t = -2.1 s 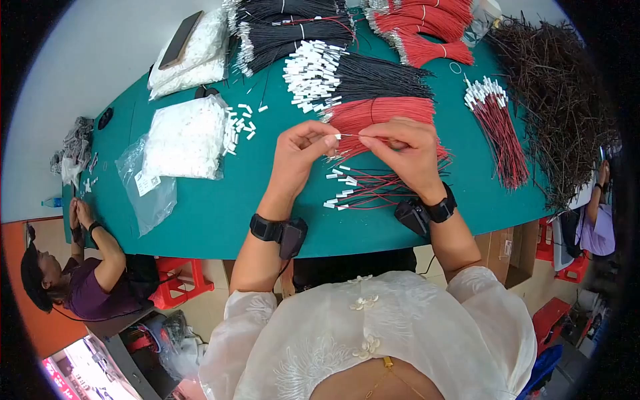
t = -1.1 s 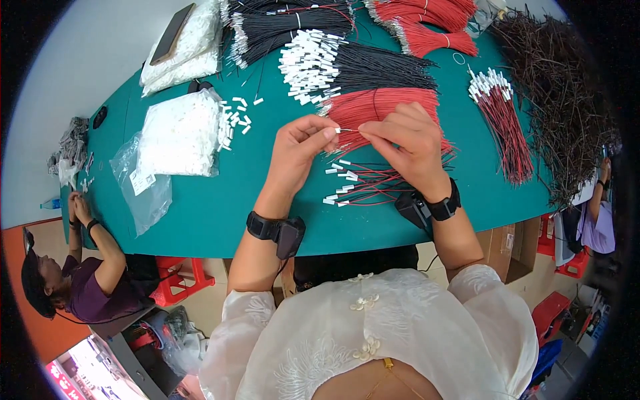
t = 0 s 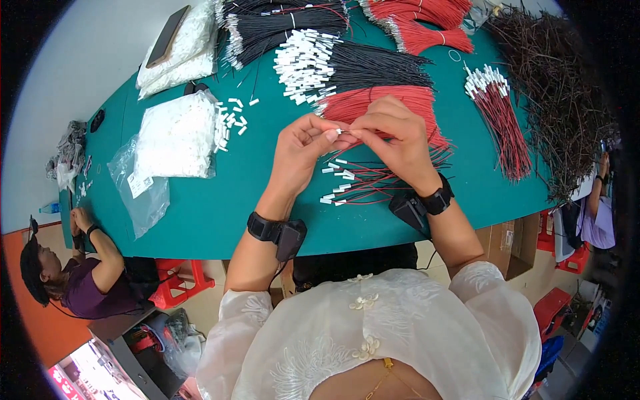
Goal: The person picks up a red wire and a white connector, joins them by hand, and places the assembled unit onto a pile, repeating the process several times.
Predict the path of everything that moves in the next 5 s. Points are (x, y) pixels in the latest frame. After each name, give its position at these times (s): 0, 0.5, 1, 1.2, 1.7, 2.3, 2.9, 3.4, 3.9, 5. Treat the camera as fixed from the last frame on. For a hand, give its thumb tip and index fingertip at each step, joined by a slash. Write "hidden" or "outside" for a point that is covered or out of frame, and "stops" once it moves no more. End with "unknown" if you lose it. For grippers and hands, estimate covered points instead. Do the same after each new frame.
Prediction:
white connector with black lead: (338, 131) (341, 133) (328, 124) (329, 142) hidden hidden hidden hidden hidden hidden
red wire: (349, 131) (348, 133) (361, 116) (362, 136) hidden hidden hidden hidden hidden hidden
white connector with black lead: hidden hidden hidden hidden hidden (315, 119) (317, 113) (319, 120) (331, 127) (340, 129)
left hand: (335, 129)/(338, 130) (338, 132)/(341, 130) (327, 127)/(324, 122) (329, 144)/(326, 137) (315, 126)/(305, 121) (320, 122)/(315, 114) (310, 114)/(317, 105) (314, 114)/(325, 119) (325, 121)/(336, 126) (335, 125)/(343, 127)
right hand: (358, 133)/(357, 126) (356, 137)/(355, 129) (372, 118)/(369, 107) (378, 138)/(374, 125) (363, 138)/(357, 121) (354, 123)/(349, 104) (358, 127)/(356, 120) (362, 123)/(361, 115) (359, 127)/(361, 122) (354, 129)/(358, 128)

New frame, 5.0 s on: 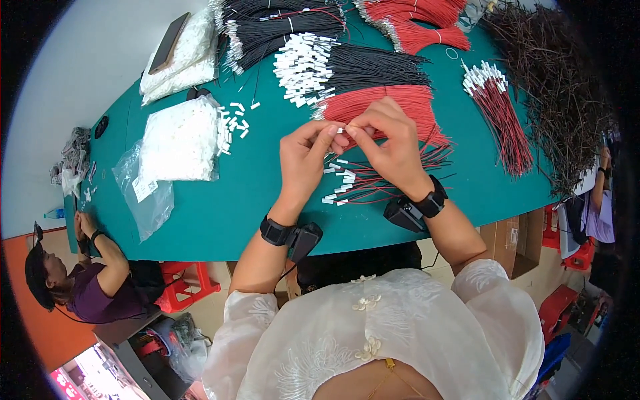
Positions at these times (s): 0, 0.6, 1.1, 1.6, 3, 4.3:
white connector with black lead: (339, 130) (325, 122) hidden hidden hidden hidden
red wire: (347, 130) (343, 122) (385, 159) hidden hidden hidden
white connector with black lead: hidden hidden hidden (296, 105) (321, 124) (326, 124)
red wire: hidden hidden hidden (353, 142) (345, 125) (345, 126)
left hand: (334, 126)/(342, 128) (316, 117)/(324, 116) (335, 139)/(336, 128) (296, 109)/(295, 99) (315, 113)/(318, 126) (320, 116)/(325, 125)
right hand: (352, 129)/(356, 128) (353, 129)/(355, 120) (393, 152)/(398, 143) (357, 144)/(355, 135) (354, 129)/(353, 121) (354, 128)/(354, 123)

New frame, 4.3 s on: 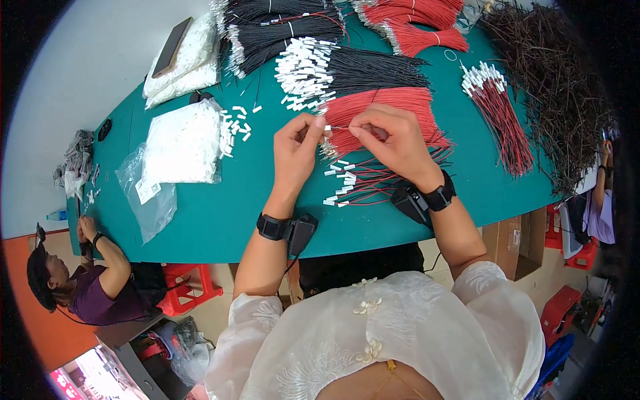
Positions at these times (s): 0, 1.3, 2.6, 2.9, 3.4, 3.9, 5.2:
white connector with black lead: hidden hidden hidden (303, 108) (322, 115) (330, 123) (329, 125)
left hand: (321, 119)/(326, 127) (336, 126)/(333, 132) (312, 123)/(308, 118) (299, 115)/(295, 107) (315, 117)/(320, 113) (322, 123)/(328, 118) (327, 130)/(326, 118)
right hand: (354, 130)/(355, 126) (350, 132)/(350, 128) (369, 152)/(375, 144) (354, 149)/(357, 142) (358, 120)/(354, 113) (358, 126)/(358, 117) (359, 123)/(358, 116)

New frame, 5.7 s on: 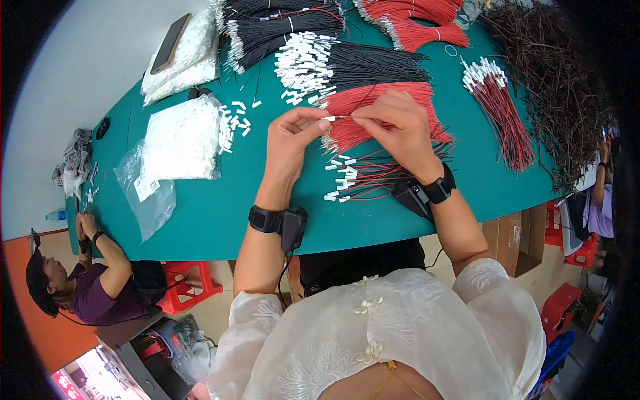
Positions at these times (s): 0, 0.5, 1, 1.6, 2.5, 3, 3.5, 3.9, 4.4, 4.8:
white connector with black lead: (329, 118) (333, 121) (340, 125) (332, 129) hidden hidden hidden hidden hidden hidden
red wire: (349, 117) (347, 121) (347, 124) (362, 120) hidden hidden hidden hidden hidden hidden
white connector with black lead: hidden hidden hidden hidden (293, 105) (293, 101) (315, 112) (232, 98) (309, 110) (317, 114)
red wire: hidden hidden hidden hidden (354, 119) (343, 124) (356, 107) (354, 107) (364, 105) (355, 114)
left hand: (326, 123)/(325, 113) (330, 124)/(330, 116) (337, 129)/(335, 120) (328, 132)/(325, 125) (299, 111)/(293, 101) (291, 104)/(283, 94) (311, 110)/(315, 108) (231, 103)/(235, 98) (301, 111)/(308, 106) (308, 115)/(315, 110)
right hand: (360, 121)/(358, 113) (361, 125)/(357, 118) (356, 125)/(356, 121) (369, 122)/(371, 112) (355, 123)/(357, 118) (351, 124)/(347, 117) (364, 112)/(361, 103) (361, 111)/(359, 102) (373, 110)/(372, 103) (366, 118)/(365, 110)

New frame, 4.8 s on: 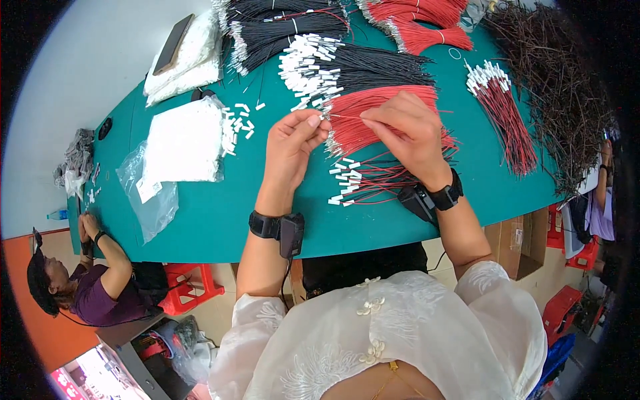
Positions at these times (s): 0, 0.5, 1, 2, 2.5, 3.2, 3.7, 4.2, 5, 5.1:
white connector with black lead: (321, 117) (322, 118) (323, 119) (321, 118) (322, 118) (322, 119) (324, 120) (327, 122) (336, 128) (338, 129)
left hand: (312, 118)/(319, 113) (317, 121)/(320, 109) (324, 125)/(321, 110) (323, 124)/(321, 110) (323, 124)/(321, 111) (323, 125)/(322, 112) (325, 125)/(323, 112) (327, 126)/(327, 114) (336, 133)/(337, 120) (337, 135)/(338, 122)

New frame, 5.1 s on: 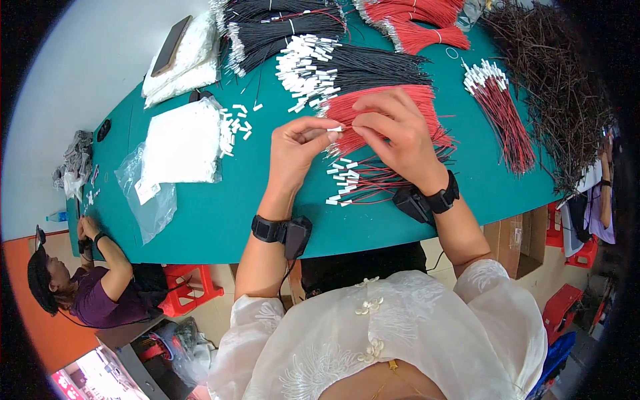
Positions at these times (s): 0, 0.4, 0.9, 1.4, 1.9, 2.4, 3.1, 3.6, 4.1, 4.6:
white connector with black lead: (335, 129) (340, 131) (343, 134) (345, 157) hidden hidden hidden hidden hidden hidden
red wire: (351, 127) (349, 131) (350, 134) (376, 159) hidden hidden hidden hidden hidden hidden
white connector with black lead: hidden hidden hidden hidden (296, 106) (313, 109) (291, 111) (322, 119) (335, 128) (338, 129)
red wire: hidden hidden hidden hidden hidden (348, 145) (358, 115) (366, 116) (398, 124) (399, 127)
left hand: (334, 135)/(336, 122) (337, 134)/(337, 121) (341, 137)/(341, 127) (337, 142)/(336, 133) (298, 109)/(292, 101) (310, 114)/(312, 107) (292, 115)/(287, 104) (325, 126)/(323, 115) (335, 132)/(333, 120) (336, 134)/(336, 124)
right hand: (361, 129)/(360, 121) (357, 135)/(356, 127) (355, 133)/(354, 129) (384, 148)/(380, 138) (359, 148)/(359, 140) (355, 147)/(356, 140) (364, 122)/(363, 118) (372, 120)/(371, 113) (367, 132)/(367, 128) (363, 136)/(365, 133)

